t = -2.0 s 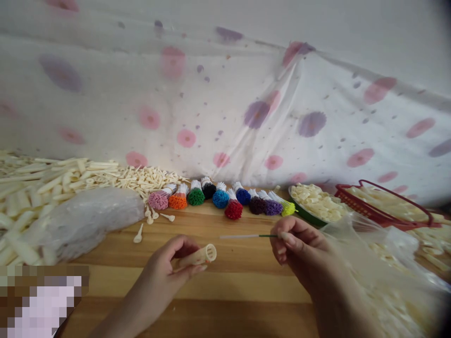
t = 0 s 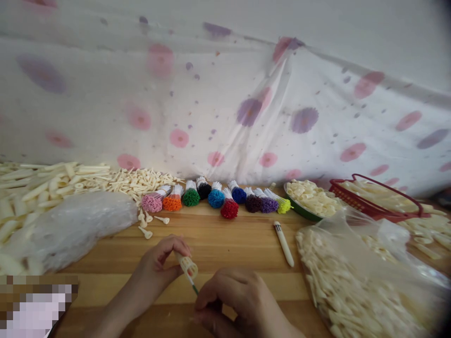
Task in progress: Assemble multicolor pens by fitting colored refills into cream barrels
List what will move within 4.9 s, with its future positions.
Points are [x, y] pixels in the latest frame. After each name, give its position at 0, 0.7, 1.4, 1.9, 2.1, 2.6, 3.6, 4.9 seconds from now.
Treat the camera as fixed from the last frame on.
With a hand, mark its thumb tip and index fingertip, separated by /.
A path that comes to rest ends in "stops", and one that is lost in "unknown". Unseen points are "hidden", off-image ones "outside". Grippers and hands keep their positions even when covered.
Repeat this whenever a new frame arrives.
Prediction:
cream pen barrel: [187, 266] [186, 260] [186, 261] [187, 268] [189, 272] [189, 269] [195, 283] [198, 272]
green pen refill: [194, 286] [203, 261] hidden hidden hidden hidden hidden hidden
left hand: [187, 264]/[185, 260] [187, 263]/[187, 257] [183, 266]/[188, 258] [193, 278]/[193, 268] [196, 282]/[196, 268] [193, 277]/[197, 270] [200, 301]/[201, 283] [199, 278]/[209, 267]
right hand: [192, 308]/[199, 320] [215, 253]/[215, 263] [208, 261]/[199, 262] [215, 271]/[200, 264] [213, 283]/[199, 268] [213, 282]/[204, 267] [225, 273]/[215, 275] [219, 270]/[214, 282]

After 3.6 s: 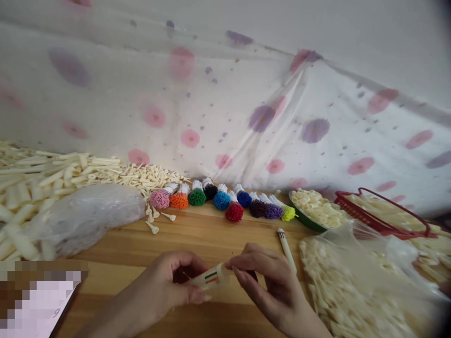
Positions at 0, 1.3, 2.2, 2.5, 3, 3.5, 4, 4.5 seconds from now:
cream pen barrel: [204, 280] [208, 269] [207, 271] [207, 272] [205, 266] [197, 259] [173, 250] [160, 242]
left hand: [210, 297]/[210, 280] [209, 275]/[219, 266] [197, 276]/[213, 263] [197, 278]/[212, 265] [190, 270]/[205, 259] [197, 264]/[200, 259] [189, 239]/[181, 239] [179, 230]/[168, 234]
right hand: [236, 272]/[227, 273] [231, 269]/[226, 279] [225, 271]/[220, 281] [222, 273]/[221, 280] [227, 275]/[220, 272] [232, 257]/[226, 251] [234, 232]/[236, 243] [205, 196]/[207, 196]

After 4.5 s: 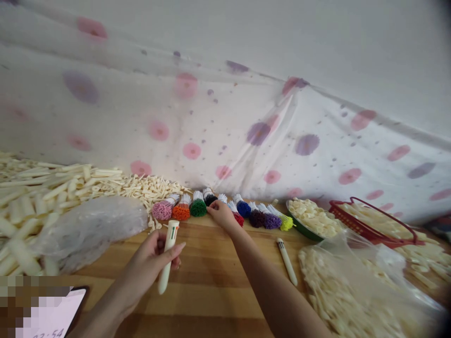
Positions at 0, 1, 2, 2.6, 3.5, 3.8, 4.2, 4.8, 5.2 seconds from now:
cream pen barrel: [168, 255] [167, 251] [174, 253] [167, 239] [185, 253] [205, 266] [209, 278] [212, 279] [213, 275]
black pen refill: hidden hidden hidden [202, 261] [223, 255] [248, 255] [251, 269] [234, 278] hidden
left hand: [187, 242]/[175, 247] [184, 242]/[171, 246] [189, 249]/[175, 249] [188, 241]/[183, 241] [204, 259]/[198, 261] [210, 271]/[208, 277] [208, 280]/[210, 281] [211, 282]/[214, 287] [207, 282]/[220, 275]

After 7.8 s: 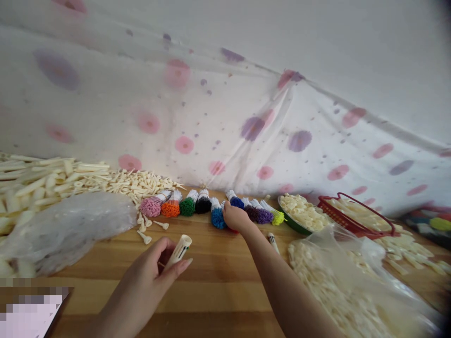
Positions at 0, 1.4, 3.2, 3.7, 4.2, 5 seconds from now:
cream pen barrel: [177, 255] [181, 257] [198, 274] stops
light blue pen refill: hidden [226, 229] [220, 284] [214, 275] [213, 276] hidden
bundle of light blue refills: [218, 216] [222, 231] stops
left hand: [188, 257]/[179, 263] [193, 259]/[183, 265] [197, 279]/[210, 268] [195, 279]/[206, 270] stops
right hand: [221, 213]/[223, 209] [231, 235]/[237, 242] [241, 300]/[229, 296] [222, 273]/[218, 276] [219, 277]/[214, 274] [212, 271]/[212, 279]

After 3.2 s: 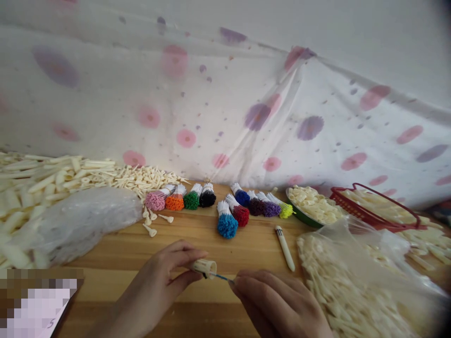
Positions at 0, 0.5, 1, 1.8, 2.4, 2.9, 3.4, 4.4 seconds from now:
cream pen barrel: [201, 267] [199, 266] [200, 266] [201, 268] [206, 270] [210, 275] [195, 262] [193, 256]
light blue pen refill: [221, 277] [215, 267] [215, 268] hidden hidden hidden hidden hidden
left hand: [199, 271]/[213, 261] [197, 271]/[209, 262] [196, 272]/[209, 262] [197, 273]/[210, 264] [191, 273]/[208, 261] [193, 278]/[210, 269] [199, 266]/[199, 263] [200, 261]/[198, 262]
right hand: [244, 293]/[230, 289] [224, 266]/[219, 269] [220, 270]/[216, 266] [214, 263]/[214, 272] [215, 267]/[215, 274] [219, 279]/[220, 280] [240, 235]/[239, 240] [241, 203]/[243, 201]

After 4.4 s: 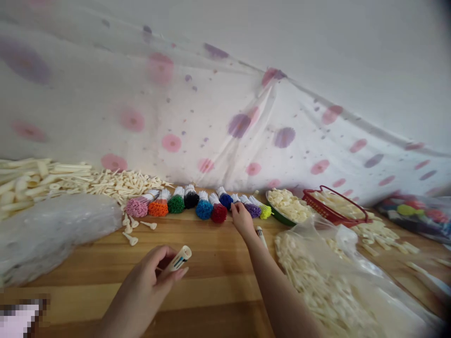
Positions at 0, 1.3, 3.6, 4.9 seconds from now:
cream pen barrel: [176, 262] [176, 264] hidden [151, 238]
red pen refill: hidden hidden [222, 206] [178, 231]
right hand: [226, 207]/[227, 204] [224, 211]/[223, 210] [224, 204]/[225, 208] [197, 240]/[195, 244]

